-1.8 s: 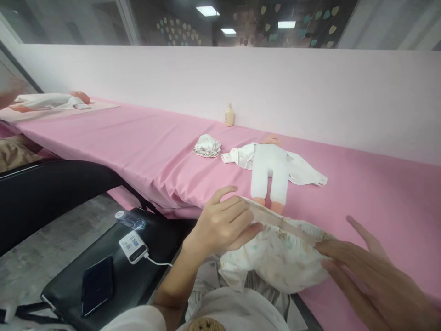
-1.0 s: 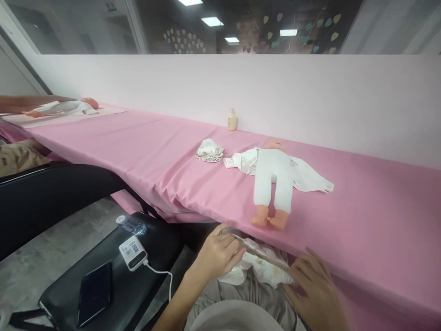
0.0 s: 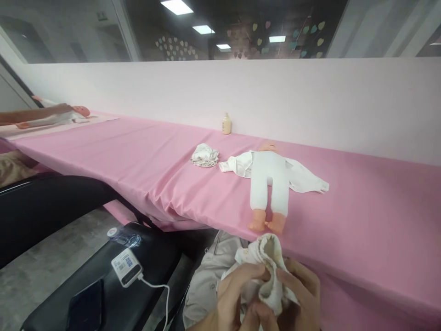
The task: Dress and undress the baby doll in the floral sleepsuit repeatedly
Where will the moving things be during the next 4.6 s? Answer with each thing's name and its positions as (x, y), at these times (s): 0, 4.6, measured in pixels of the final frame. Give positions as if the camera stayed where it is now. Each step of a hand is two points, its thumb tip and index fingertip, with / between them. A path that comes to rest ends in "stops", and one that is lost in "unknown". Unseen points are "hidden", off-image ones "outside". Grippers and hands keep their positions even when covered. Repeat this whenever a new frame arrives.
floral baby pants: (265, 271) (204, 171)
left hand: (258, 314)/(258, 271) (204, 182)/(207, 178)
right hand: (269, 291)/(273, 277) (273, 261)/(268, 260)

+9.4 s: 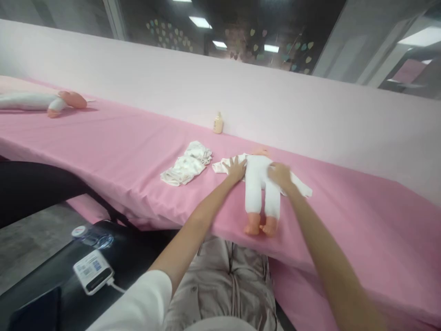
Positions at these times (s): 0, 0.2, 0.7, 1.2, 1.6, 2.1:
left hand: (246, 166)/(246, 159) (240, 172)/(240, 163) (241, 174)/(240, 168) (235, 171)/(231, 166) (244, 172)/(242, 167) (264, 178)/(260, 171)
right hand: (260, 171)/(264, 167) (243, 164)/(242, 162) (246, 161)/(245, 158) (264, 158)/(264, 151) (260, 159)/(260, 154) (262, 166)/(265, 160)

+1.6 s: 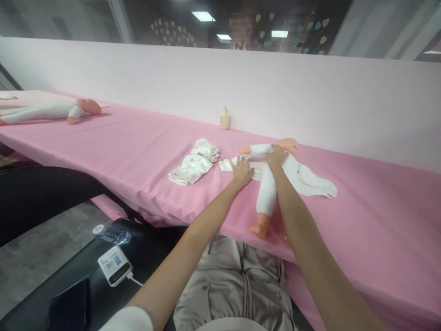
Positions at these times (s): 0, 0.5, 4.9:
baby doll with white body: (276, 178) (278, 177) (239, 152)
white floral long-sleeved baby top: (302, 177) (304, 178) (277, 286)
left hand: (254, 169)/(251, 163) (276, 174)/(271, 166) outside

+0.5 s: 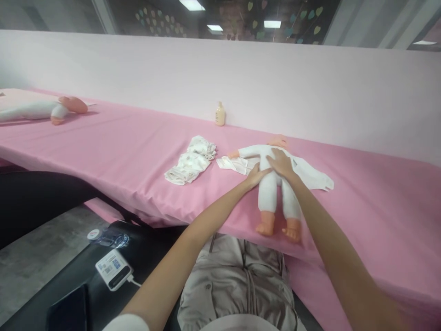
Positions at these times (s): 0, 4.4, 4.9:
baby doll with white body: (277, 173) (237, 148) (237, 148)
white floral long-sleeved baby top: (303, 173) (285, 286) (261, 326)
left hand: (275, 170)/(270, 162) outside outside

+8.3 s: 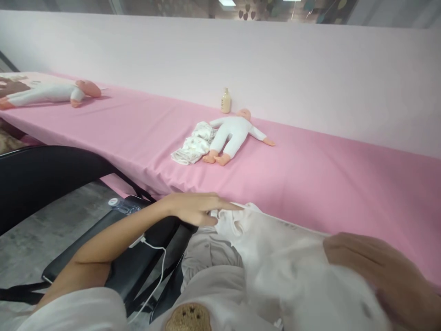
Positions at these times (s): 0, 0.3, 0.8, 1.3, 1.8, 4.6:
white floral long-sleeved baby top: (289, 262) (267, 230) (281, 258) (256, 225) (241, 216) (224, 243)
left hand: (219, 217)/(248, 215) (233, 210)/(248, 217) (252, 255)/(238, 261) (260, 191)/(250, 191) (244, 201)/(245, 190) (222, 227)/(228, 214)
right hand: (337, 259)/(329, 267) (326, 223)/(325, 230) (302, 227)/(306, 235) (290, 194)/(290, 209) (233, 215)/(246, 203) (251, 258)/(230, 248)

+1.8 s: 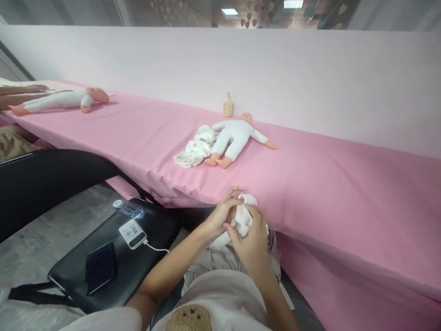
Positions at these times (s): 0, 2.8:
white floral long-sleeved baby top: (241, 219) (224, 246)
left hand: (244, 204)/(245, 192) (223, 229)/(229, 217)
right hand: (234, 218)/(247, 206) (251, 262)/(231, 251)

